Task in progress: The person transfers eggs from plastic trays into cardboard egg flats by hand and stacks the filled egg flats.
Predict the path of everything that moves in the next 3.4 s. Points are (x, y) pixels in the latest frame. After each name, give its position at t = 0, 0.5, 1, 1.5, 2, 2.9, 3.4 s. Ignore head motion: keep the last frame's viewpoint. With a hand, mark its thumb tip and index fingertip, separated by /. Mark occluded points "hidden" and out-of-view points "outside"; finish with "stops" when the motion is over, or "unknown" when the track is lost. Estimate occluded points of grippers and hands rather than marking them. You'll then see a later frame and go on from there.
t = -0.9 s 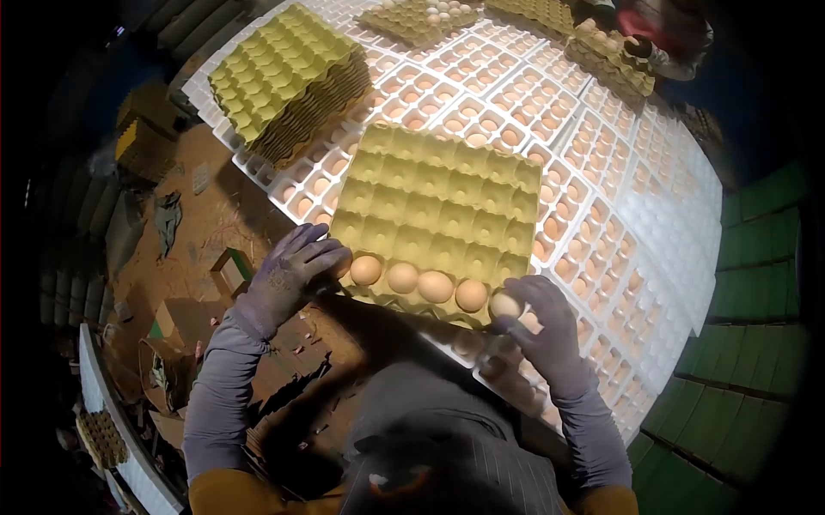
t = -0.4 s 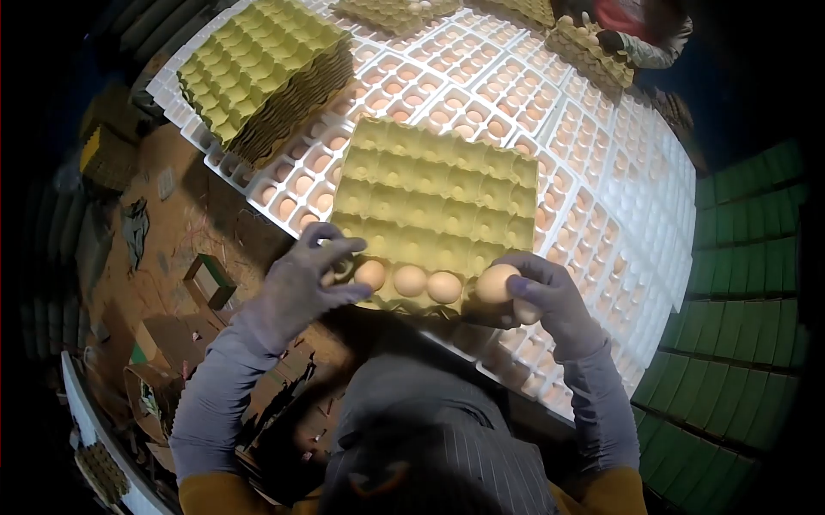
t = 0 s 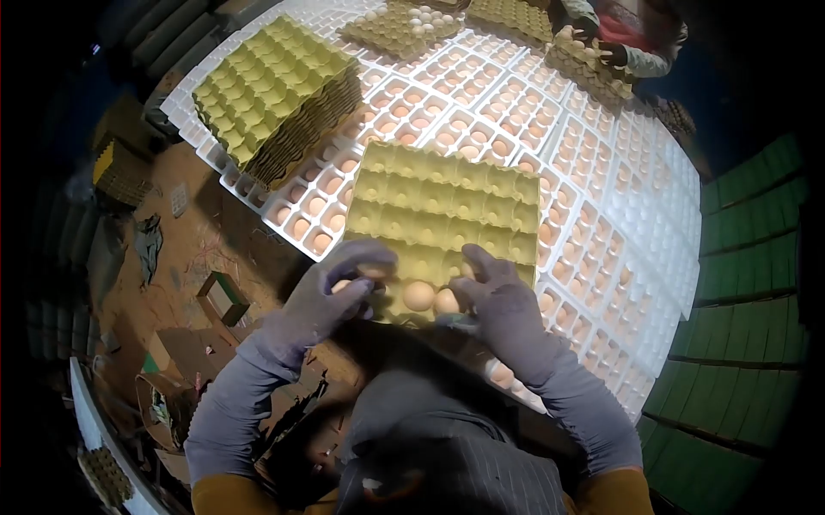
yellow-green cardboard egg flat: (442, 225) (442, 225) (442, 225) (442, 225) (442, 225) (450, 200) (250, 53)
bunch of three brown eggs: (374, 279) (424, 297) (657, 344) (658, 341) (675, 340) hidden hidden
bunch of three brown eggs: (462, 290) (584, 352) (671, 369) (674, 359) (665, 353) hidden hidden
left hand: (377, 289)/(390, 258) (418, 306)/(431, 281) (651, 359)/(658, 343) (669, 339)/(670, 332) (660, 378)/(677, 360) (341, 251)/(303, 221) (215, 126)/(181, 120)
right hand: (461, 311)/(463, 287) (584, 372)/(584, 336) (663, 372)/(673, 363) (677, 348)/(683, 338) (671, 345)/(678, 335) (532, 294)/(528, 268) (359, 273)/(391, 203)

